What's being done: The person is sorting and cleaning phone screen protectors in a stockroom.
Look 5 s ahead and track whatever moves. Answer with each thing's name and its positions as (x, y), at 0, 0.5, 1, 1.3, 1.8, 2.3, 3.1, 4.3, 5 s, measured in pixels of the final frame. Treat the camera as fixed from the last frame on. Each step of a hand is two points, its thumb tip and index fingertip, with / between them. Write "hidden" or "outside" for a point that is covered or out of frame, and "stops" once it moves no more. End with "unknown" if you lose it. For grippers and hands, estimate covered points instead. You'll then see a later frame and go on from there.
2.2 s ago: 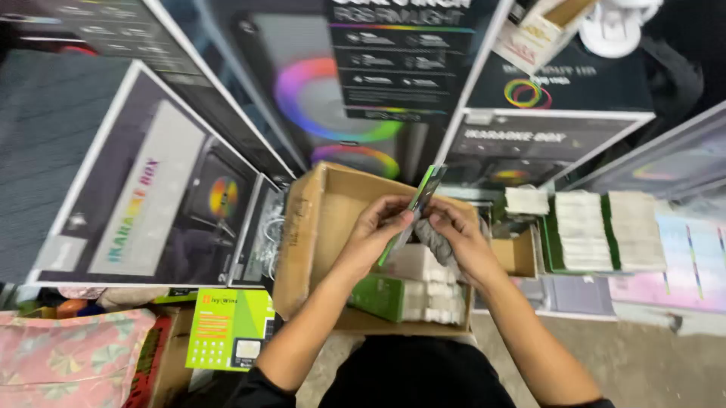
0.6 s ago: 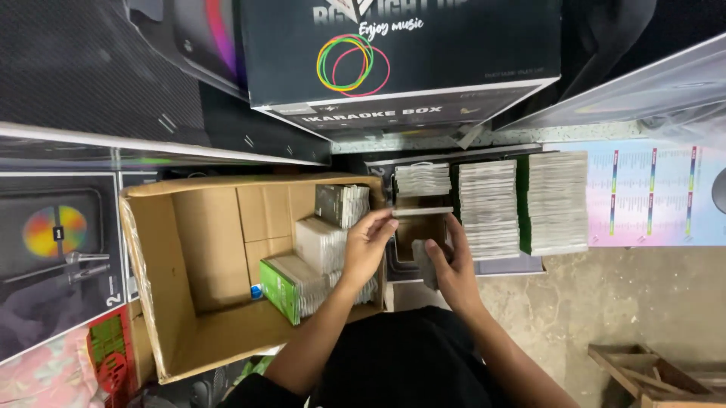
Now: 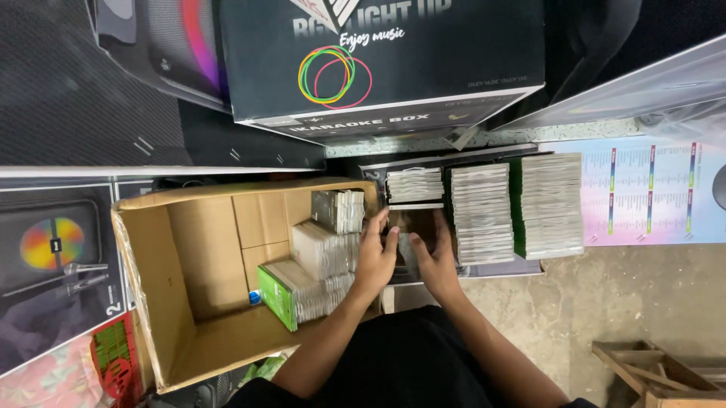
gray cleaning cloth: (410, 254) (410, 245) (407, 232) (406, 232) (410, 257) (389, 264) (362, 264) (369, 252) (373, 254)
left hand: (396, 229)/(388, 208) (401, 222)/(378, 196) (415, 218)/(382, 189) (415, 220)/(383, 190) (394, 235)/(375, 210) (380, 261)/(378, 244) (365, 276)/(362, 257) (335, 244)/(332, 235) (333, 244)/(323, 222)
right hand: (414, 236)/(437, 210) (412, 225)/(442, 196) (411, 216)/(431, 191) (411, 218)/(427, 193) (417, 247)/(431, 226) (400, 247)/(400, 244) (371, 245)/(356, 223) (373, 240)/(370, 219) (373, 243)/(369, 229)

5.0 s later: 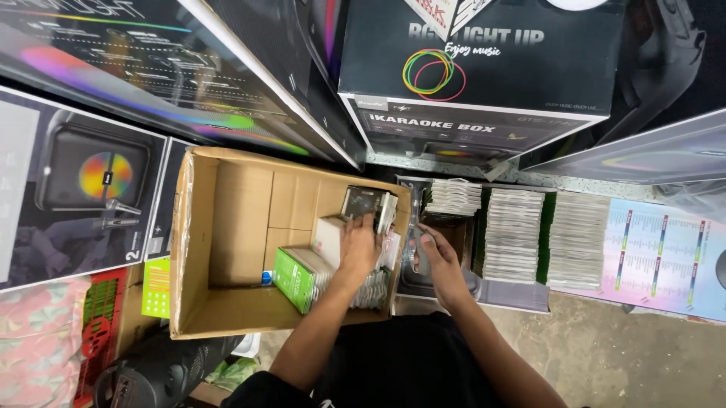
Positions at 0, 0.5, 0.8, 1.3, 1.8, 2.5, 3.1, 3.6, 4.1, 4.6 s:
gray cleaning cloth: (421, 248) (402, 239) (383, 242) (323, 279) (258, 302) (266, 300) (288, 283) (70, 282) outside outside
black and green screen protector package: (362, 206) (364, 209) (346, 212) (302, 231) (271, 252) (264, 252) (251, 219) (173, 165) (119, 147) (117, 162)
left hand: (378, 236)/(371, 214) (352, 229)/(349, 221) (311, 226)/(313, 221) (236, 230)/(237, 211) (198, 236)/(227, 211) (214, 244)/(236, 229) (203, 233)/(222, 214) (25, 224)/(32, 151) outside outside
right hand: (425, 237)/(418, 225) (399, 242)/(396, 229) (376, 245)/(376, 233) (305, 275)/(310, 266) (255, 302)/(252, 284) (266, 313)/(258, 288) (279, 290)/(285, 263) (81, 288)/(31, 249) outside outside

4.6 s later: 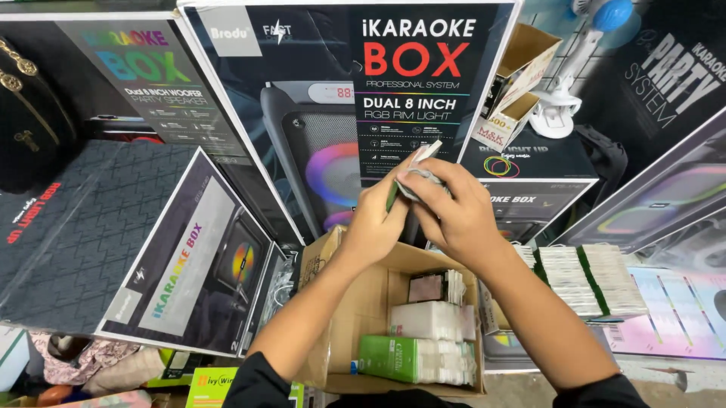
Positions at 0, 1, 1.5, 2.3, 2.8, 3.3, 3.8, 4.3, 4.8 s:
gray cleaning cloth: (417, 184) (462, 151) (476, 155) (391, 184) (410, 172) (430, 164) (415, 186) (379, 209) (382, 202)
black and green screen protector package: (408, 185) (411, 203) (391, 207) (404, 223) (402, 227) (403, 222) (394, 217) stops
left hand: (404, 191)/(416, 150) (416, 192)/(419, 161) (361, 168)/(403, 161) (366, 181)/(407, 173) (368, 186)/(416, 182) (362, 180)/(420, 177) (353, 177)/(405, 173) (350, 182)/(413, 176) (349, 183)/(408, 174)
right hand: (412, 198)/(404, 175) (462, 167)/(452, 145) (476, 161)/(472, 141) (392, 202)/(384, 179) (411, 189)/(403, 165) (438, 174)/(432, 153) (425, 196)/(418, 178) (381, 227)/(377, 201) (387, 226)/(378, 203)

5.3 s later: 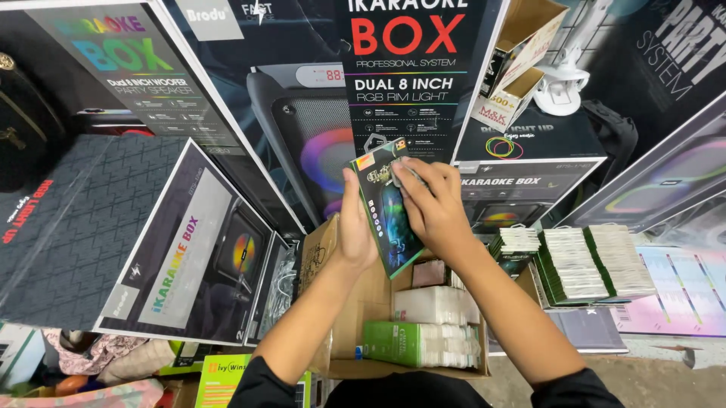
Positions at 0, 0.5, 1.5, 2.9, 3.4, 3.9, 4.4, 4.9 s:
gray cleaning cloth: (399, 171) (421, 161) (369, 217) (435, 172) (387, 213) (373, 226) (396, 200) (417, 187)
black and green screen protector package: (390, 210) (390, 204) (377, 190) (371, 192) (369, 190) stops
left hand: (345, 173)/(394, 162) (351, 173)/(401, 163) (332, 172)/(385, 148) (318, 170)/(377, 143) (319, 169)/(374, 142) (318, 170)/(372, 141) (315, 172)/(366, 139) (311, 173)/(364, 137)
right hand: (406, 193)/(397, 168) (427, 177)/(422, 153) (368, 236)/(360, 213) (437, 187)/(433, 168) (392, 230)/(383, 209) (377, 243)/(367, 222) (401, 219)/(391, 194) (418, 203)/(412, 182)

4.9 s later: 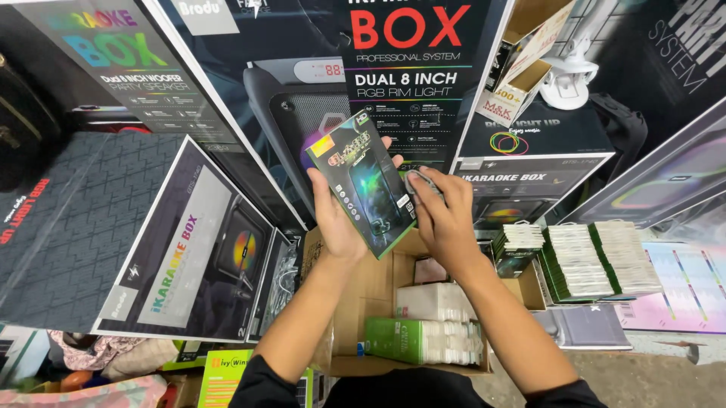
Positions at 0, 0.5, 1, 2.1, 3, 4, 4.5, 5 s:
gray cleaning cloth: (416, 182) (389, 219) (366, 233) (409, 187) (385, 243) (429, 199) (419, 250) (425, 262)
black and green screen protector package: (362, 186) (356, 181) (356, 179) (352, 183) (360, 198) (360, 205) (354, 206) (394, 199)
left hand: (307, 169)/(361, 131) (303, 168)/(355, 131) (302, 168)/(355, 134) (295, 169)/(350, 134) (311, 180)/(355, 163) (310, 179)/(346, 165) (304, 182)/(350, 163) (372, 197)/(353, 170)
right hand: (418, 198)/(411, 178) (395, 234)/(385, 216) (372, 248)/(364, 228) (413, 201)/(409, 182) (386, 253)/(380, 243) (430, 212)/(424, 195) (412, 255)/(415, 233) (412, 254)/(417, 252)

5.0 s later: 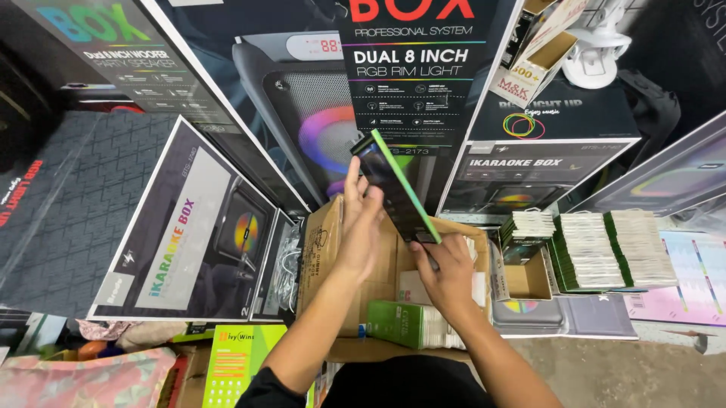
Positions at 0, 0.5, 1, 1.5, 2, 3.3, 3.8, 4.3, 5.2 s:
gray cleaning cloth: (429, 256) (435, 273) (444, 295) (447, 271) (435, 192) (384, 100) (419, 95) (350, 152) (398, 130)
black and green screen protector package: (398, 189) (407, 204) (413, 209) (395, 206) (374, 182) (374, 172) stops
left hand: (375, 188)/(355, 158) (410, 210)/(379, 175) (416, 220)/(411, 201) (368, 197)/(408, 188) (340, 173)/(395, 168) (338, 167)/(389, 156) (336, 165)/(394, 155) (337, 164)/(378, 147) (338, 164)/(386, 151)
right hand: (415, 247)/(422, 245) (436, 253)/(429, 255) (446, 270)/(426, 276) (455, 252)/(434, 246) (445, 185)/(440, 165) (393, 133)/(380, 95) (427, 120)/(418, 87) (364, 183)/(344, 156) (403, 156)/(393, 124)

